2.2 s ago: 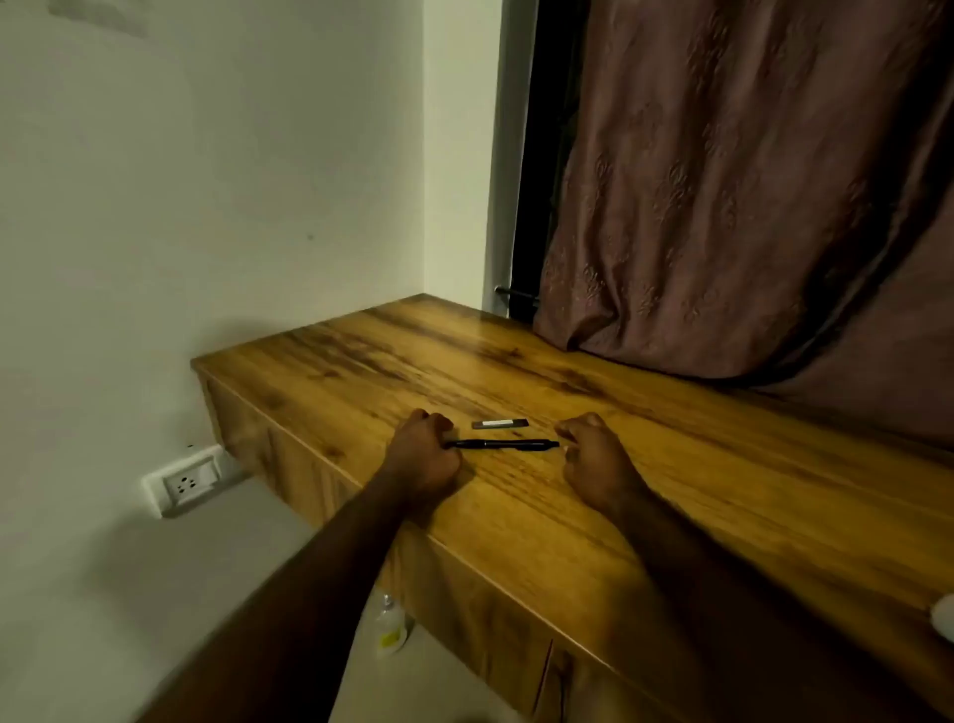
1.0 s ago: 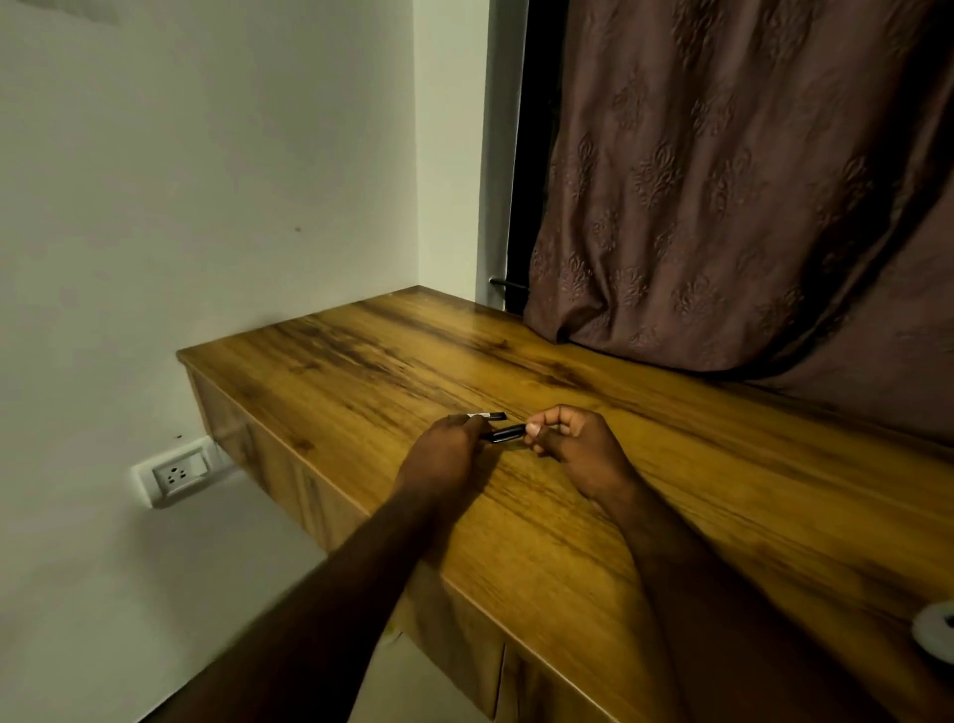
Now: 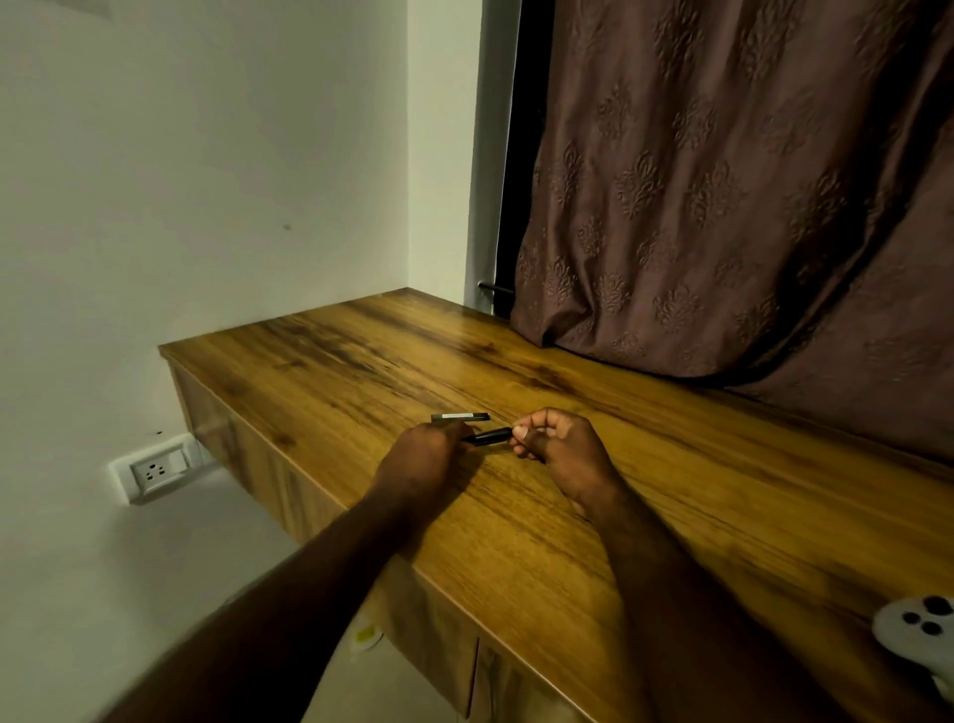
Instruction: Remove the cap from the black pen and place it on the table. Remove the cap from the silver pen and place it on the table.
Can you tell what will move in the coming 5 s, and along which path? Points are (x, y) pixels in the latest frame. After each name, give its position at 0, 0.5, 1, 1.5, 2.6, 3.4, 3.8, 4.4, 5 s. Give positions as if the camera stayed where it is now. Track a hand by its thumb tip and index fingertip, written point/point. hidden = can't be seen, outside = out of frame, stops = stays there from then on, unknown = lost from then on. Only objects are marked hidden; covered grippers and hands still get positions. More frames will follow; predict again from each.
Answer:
black pen: (473, 440) (475, 436) (458, 431) (462, 430) (469, 433) (478, 427) (482, 432) (494, 455) (488, 463)
small black pen cap: (516, 432) (519, 427) (533, 442) stops
left hand: (484, 445)/(481, 435) (486, 438)/(488, 419) (473, 438)/(471, 415) (479, 437)/(477, 418) (483, 439)/(483, 418) (477, 433)/(473, 417) (469, 438)/(470, 426) (474, 449)/(480, 452) (467, 468)/(481, 456)
right hand: (517, 432)/(514, 429) (521, 427)/(517, 424) (543, 434)/(529, 432) (551, 430)/(545, 421) (525, 426)/(522, 431) (541, 424)/(535, 429) (556, 423)/(549, 424) (553, 452)/(560, 458) (561, 436)/(556, 437)

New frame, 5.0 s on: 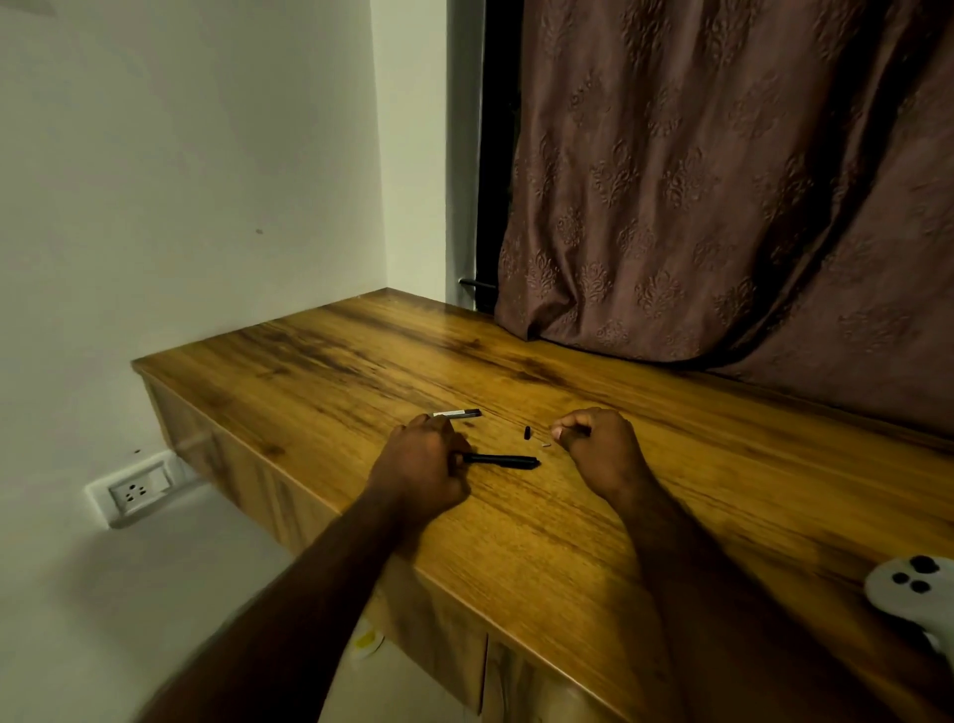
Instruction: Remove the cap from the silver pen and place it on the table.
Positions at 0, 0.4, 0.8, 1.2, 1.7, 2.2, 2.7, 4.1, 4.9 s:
short silver pen: (452, 414) (452, 414) (451, 413) (438, 390) (457, 443) (486, 457) (481, 459) (486, 454) (529, 458)
flat dark cap of the silver pen: (473, 413) (473, 413) (472, 412) (457, 381) (487, 432) (512, 451) (502, 452) (521, 485) (521, 485)
left hand: (463, 466)/(476, 453) (405, 408)/(413, 419) (436, 415)/(432, 427) (428, 401)/(422, 400) (443, 458)/(449, 438) (504, 461)/(488, 447) (479, 454)/(474, 440) (481, 452)/(488, 439) (513, 465)/(510, 453)
right hand: (554, 427)/(548, 428) (494, 428)/(490, 425) (478, 451)/(465, 444) (501, 423)/(495, 417) (489, 425)/(488, 428) (522, 445)/(516, 449) (516, 440)/(512, 445) (529, 435)/(522, 461) (529, 436)/(534, 469)

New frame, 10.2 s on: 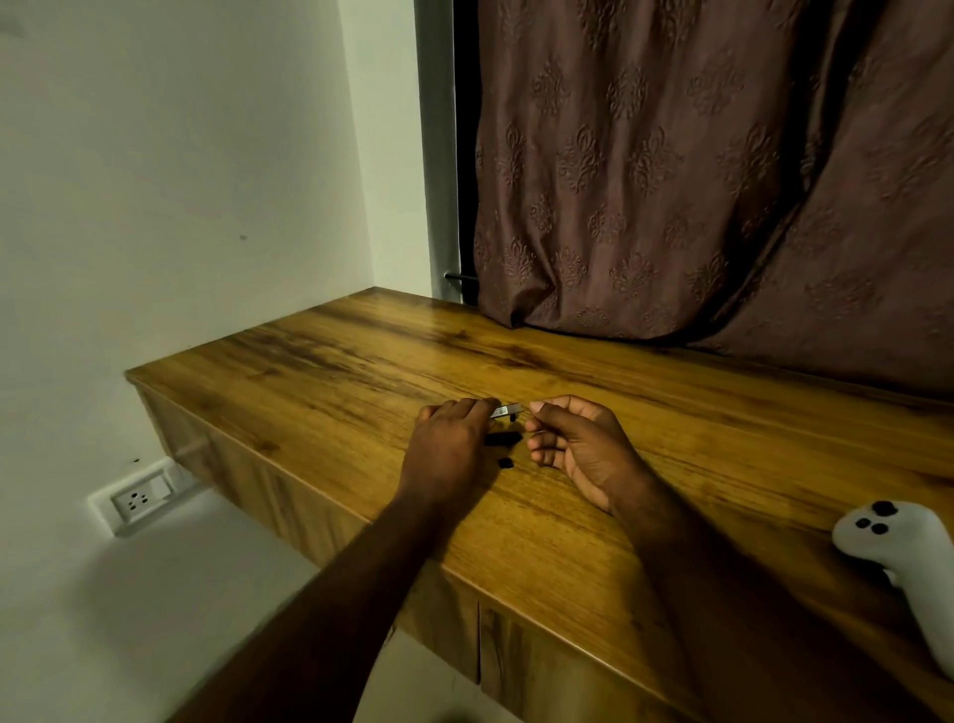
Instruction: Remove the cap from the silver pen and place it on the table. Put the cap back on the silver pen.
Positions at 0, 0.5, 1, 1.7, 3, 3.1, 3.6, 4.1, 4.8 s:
short silver pen: (501, 411) (497, 410) (473, 402) (468, 403) (472, 407) (473, 405) (476, 404) (482, 406) (493, 416)
flat dark cap of the silver pen: (505, 462) (505, 462) (505, 462) (505, 462) (505, 462) (505, 462) hidden hidden (518, 412)
left hand: (503, 459)/(498, 405) (493, 455)/(496, 403) (479, 411)/(472, 397) (471, 403)/(464, 393) (474, 407)/(469, 397) (475, 407)/(471, 395) (477, 419)/(469, 392) (479, 421)/(477, 399) (499, 427)/(492, 416)
right hand: (531, 408)/(529, 410) (540, 400)/(538, 402) (583, 389)/(581, 391) (548, 411)/(554, 416) (542, 412)/(551, 434) (551, 399)/(555, 424) (497, 454)/(510, 455) (514, 422)/(522, 426) (526, 412)/(516, 402)

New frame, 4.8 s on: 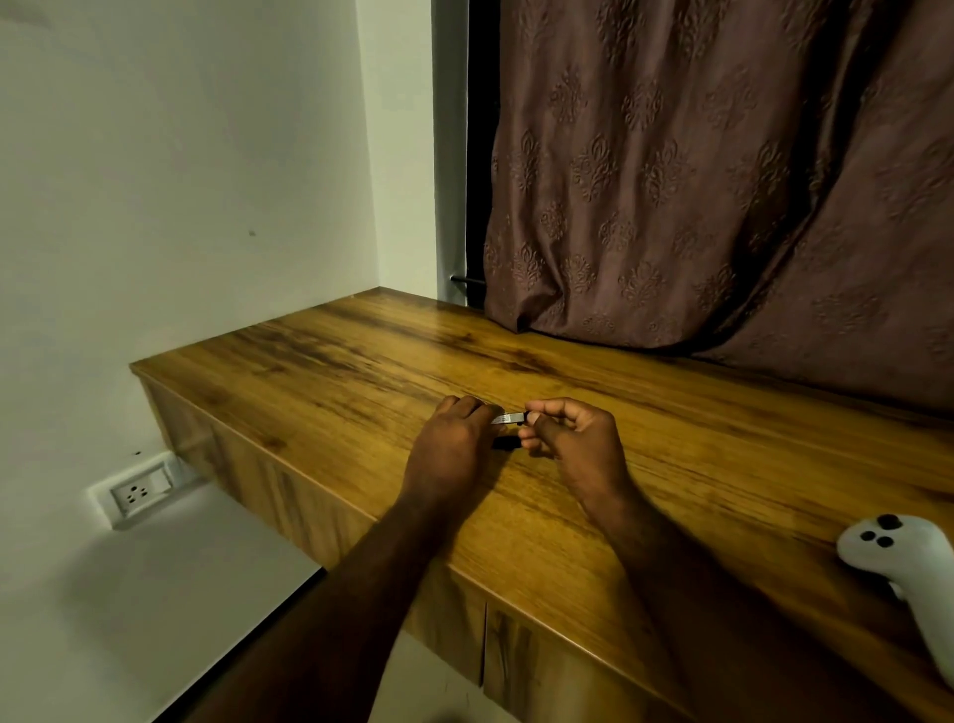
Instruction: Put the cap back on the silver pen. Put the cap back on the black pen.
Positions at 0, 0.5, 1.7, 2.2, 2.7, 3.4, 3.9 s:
black pen: (498, 443) (498, 443) (498, 443) (498, 443) (498, 443) (474, 439) (475, 401)
short silver pen: (504, 419) (506, 418) (447, 388) (452, 405) (463, 407) (463, 407) hidden
flat dark cap of the silver pen: (528, 416) (527, 415) (465, 376) (470, 403) (471, 406) (471, 406) hidden
left hand: (510, 430)/(502, 419) (505, 431)/(499, 418) (437, 399)/(435, 395) (440, 417)/(442, 413) (479, 439)/(467, 413) (482, 442)/(486, 434) (467, 408)/(469, 404)
right hand: (535, 416)/(526, 406) (531, 416)/(531, 404) (560, 398)/(554, 400) (548, 401)/(543, 409) (559, 404)/(559, 418) (540, 423)/(550, 422) (560, 398)/(555, 399)

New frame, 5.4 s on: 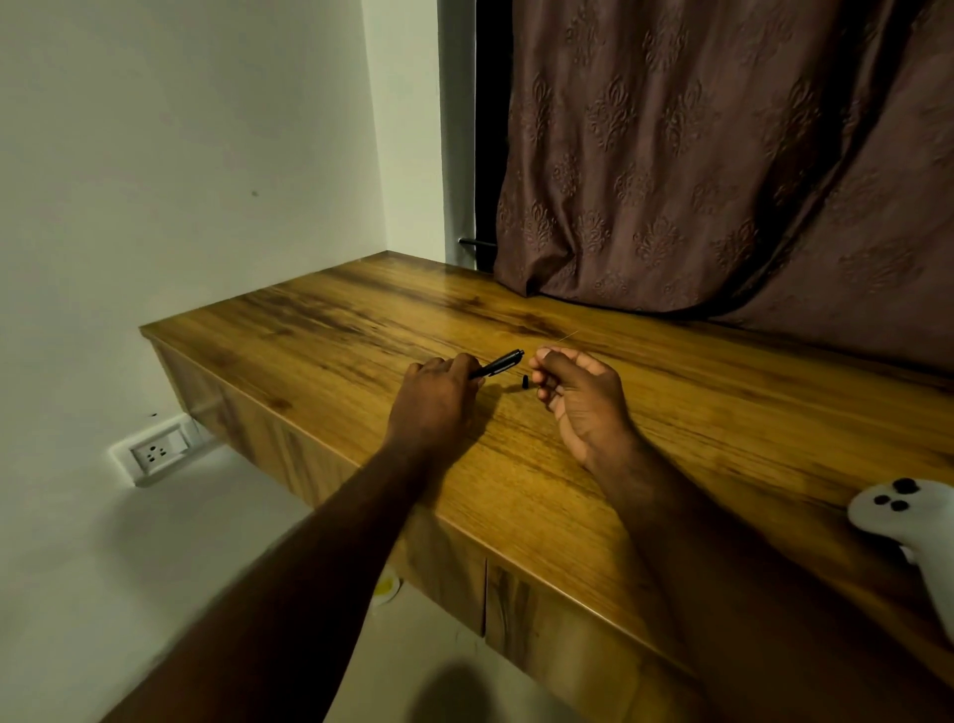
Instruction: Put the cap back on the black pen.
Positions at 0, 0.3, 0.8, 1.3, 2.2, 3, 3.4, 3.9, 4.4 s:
right hand: (538, 355)/(537, 351) (537, 355)/(533, 352) (538, 355)/(533, 353) (529, 360)/(526, 358) (539, 364)/(538, 347) (529, 372)/(524, 336) (561, 381)/(554, 381) (554, 385)/(545, 392) (533, 369)/(529, 359)

